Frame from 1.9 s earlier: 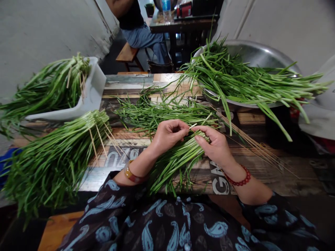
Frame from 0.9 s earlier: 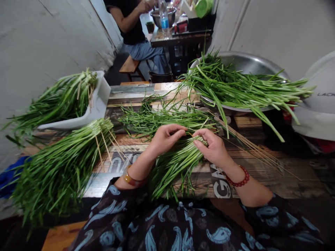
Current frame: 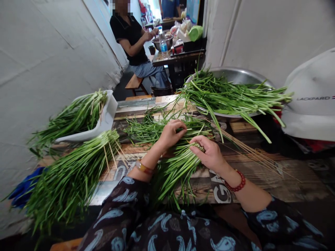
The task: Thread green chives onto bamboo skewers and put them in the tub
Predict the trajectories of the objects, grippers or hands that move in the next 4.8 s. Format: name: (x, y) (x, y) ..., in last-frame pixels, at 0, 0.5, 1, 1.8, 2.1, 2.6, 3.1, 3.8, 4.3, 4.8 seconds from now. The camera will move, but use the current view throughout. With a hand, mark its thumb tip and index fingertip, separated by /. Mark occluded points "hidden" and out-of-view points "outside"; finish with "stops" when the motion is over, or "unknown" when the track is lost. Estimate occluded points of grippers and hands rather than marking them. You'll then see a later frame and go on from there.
bamboo skewer of green chives: (177, 166) (178, 166) (178, 168) (177, 167) (177, 168) (173, 161) (175, 162) (173, 162) (173, 161) (173, 167)
single green chive stalk: (178, 131) (185, 137) (185, 139) (187, 139) (188, 143) hidden hidden hidden hidden hidden
left hand: (187, 130)/(187, 132) (188, 139)/(189, 139) (188, 141)/(187, 141) (186, 142)/(188, 143) (190, 145)/(189, 146) (181, 136)/(176, 143) (182, 138)/(179, 143) (184, 129)/(184, 137) (156, 116)/(163, 121) (165, 125)/(169, 125)
right hand: (192, 147)/(191, 145) (192, 145)/(188, 141) (193, 145)/(188, 140) (192, 145)/(189, 134) (191, 145)/(190, 141) (191, 146)/(189, 149) (192, 145)/(189, 148) (193, 142)/(191, 146) (196, 142)/(195, 145) (195, 151)/(197, 153)

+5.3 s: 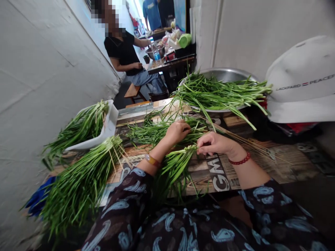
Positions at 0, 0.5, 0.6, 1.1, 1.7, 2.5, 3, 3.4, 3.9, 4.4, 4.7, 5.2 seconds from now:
bamboo skewer of green chives: (177, 166) (173, 159) (173, 157) (175, 153) (176, 154) (177, 154) (176, 152) (167, 153) (124, 180) (80, 212) (59, 221) (36, 245)
single green chive stalk: hidden (175, 126) (176, 127) (175, 130) (176, 131) (177, 131) (179, 133) hidden hidden hidden hidden hidden
left hand: (190, 131)/(192, 131) (178, 127)/(176, 129) (178, 130)/(176, 131) (176, 132)/(176, 133) (177, 132)/(176, 133) (176, 132)/(177, 135) (180, 135)/(180, 135) (174, 128)/(172, 137) (127, 119)/(148, 116) (99, 136)/(131, 127) (84, 136)/(121, 129) (78, 153)/(124, 136)
right hand: (196, 153)/(199, 154) (190, 144)/(186, 138) (189, 144)/(186, 139) (191, 141)/(188, 138) (191, 141)/(189, 138) (191, 141)/(188, 138) (189, 140)/(187, 139) (187, 136)/(184, 133) (158, 125)/(161, 131) (133, 127)/(143, 129) (125, 129)/(133, 132) (123, 139)/(130, 141)

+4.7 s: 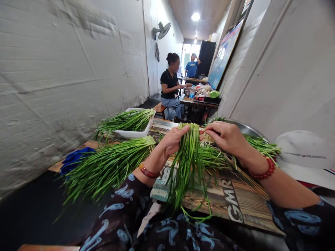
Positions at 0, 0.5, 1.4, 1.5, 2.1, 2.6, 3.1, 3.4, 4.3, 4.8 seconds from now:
bamboo skewer of green chives: (188, 158) (188, 161) (163, 95) (152, 95) (121, 159) (115, 154) (110, 154) stops
long thin chive leaf: hidden hidden (192, 213) (192, 213) (192, 213) (192, 213) (199, 172) (212, 147) (192, 142) hidden
left hand: (192, 126)/(200, 131) (194, 132)/(203, 135) (157, 139)/(162, 131) (141, 132)/(143, 130) (123, 145)/(122, 139) (149, 150)/(148, 137) (161, 148)/(159, 140) (175, 152)/(175, 151) (193, 158)/(194, 158) (157, 111)/(160, 111)
right hand: (206, 131)/(204, 135) (203, 136)/(202, 139) (195, 89)/(191, 96) (186, 99)/(183, 104) (145, 152)/(150, 157) (198, 166)/(192, 163) (199, 178)/(197, 181) (209, 138)/(209, 139) (193, 145)/(189, 146) (197, 155)/(196, 153)

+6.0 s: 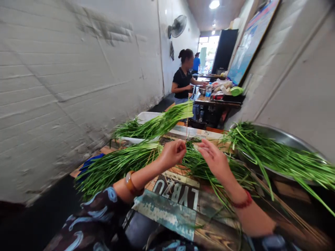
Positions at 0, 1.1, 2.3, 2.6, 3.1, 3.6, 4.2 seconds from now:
bamboo skewer of green chives: (165, 121) (210, 199) (215, 203) (217, 202) (214, 196) (219, 196) (220, 198)
left hand: (184, 152)/(184, 153) (216, 190)/(209, 185) (236, 191)/(227, 197) (239, 189)/(232, 197) (233, 183)/(227, 190) (235, 182)/(227, 191) (231, 178)/(226, 191)
right hand: (201, 151)/(200, 142) (238, 198)/(236, 204) (235, 196)/(227, 189) (236, 199)/(229, 185) (236, 197)/(229, 185) (239, 198)/(241, 208) (239, 198)/(242, 209)

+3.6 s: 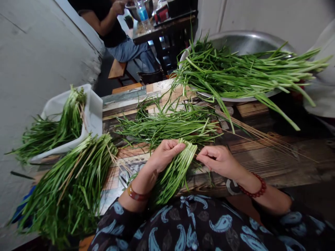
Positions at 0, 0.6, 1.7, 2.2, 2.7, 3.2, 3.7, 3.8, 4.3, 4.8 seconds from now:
bamboo skewer of green chives: (175, 169) (177, 171) (176, 187) (189, 189) (183, 179) (171, 181) (178, 170) (177, 170) (179, 169) (176, 174)
single green chive stalk: hidden hidden hidden hidden hidden (154, 140) (176, 137) (177, 138) (177, 136) (181, 140)
left hand: (188, 146)/(184, 157) (183, 143)/(184, 157) (182, 155)/(183, 155) (181, 153)/(181, 158) (174, 139)/(173, 142) (161, 142)/(162, 136) (177, 140)/(180, 138) (177, 139)/(180, 138) (178, 137)/(178, 139) (182, 140)/(179, 143)
right hand: (198, 156)/(202, 164) (198, 156)/(202, 164) (198, 160)/(199, 158) (215, 167)/(213, 164) (201, 152)/(199, 150) (186, 147)/(184, 146) (189, 145)/(184, 145) (188, 145)/(184, 145) (190, 141)/(185, 142) (188, 145)/(186, 148)

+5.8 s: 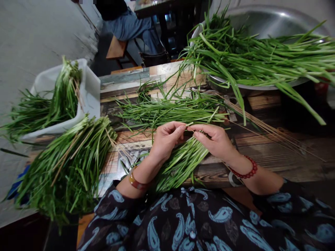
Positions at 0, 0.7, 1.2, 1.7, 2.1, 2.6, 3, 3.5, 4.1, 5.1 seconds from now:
single green chive stalk: hidden hidden hidden hidden hidden (180, 120) (185, 124) (186, 127) stops
left hand: (188, 126)/(187, 129) (187, 129)/(186, 130) (187, 131)/(188, 134) (183, 128)/(186, 128) (188, 113)/(189, 112) (186, 124)/(186, 123) (185, 124)/(188, 133) (189, 128)/(187, 133) (188, 129)/(186, 132) (186, 128)/(186, 132)
right hand: (195, 134)/(186, 131) (195, 133)/(186, 131) (195, 134)/(189, 122) (195, 133)/(195, 134) (195, 133)/(195, 134) (196, 133)/(196, 132) (194, 132)/(191, 125) (193, 133)/(189, 123) (193, 134)/(188, 125) (193, 135)/(188, 126)

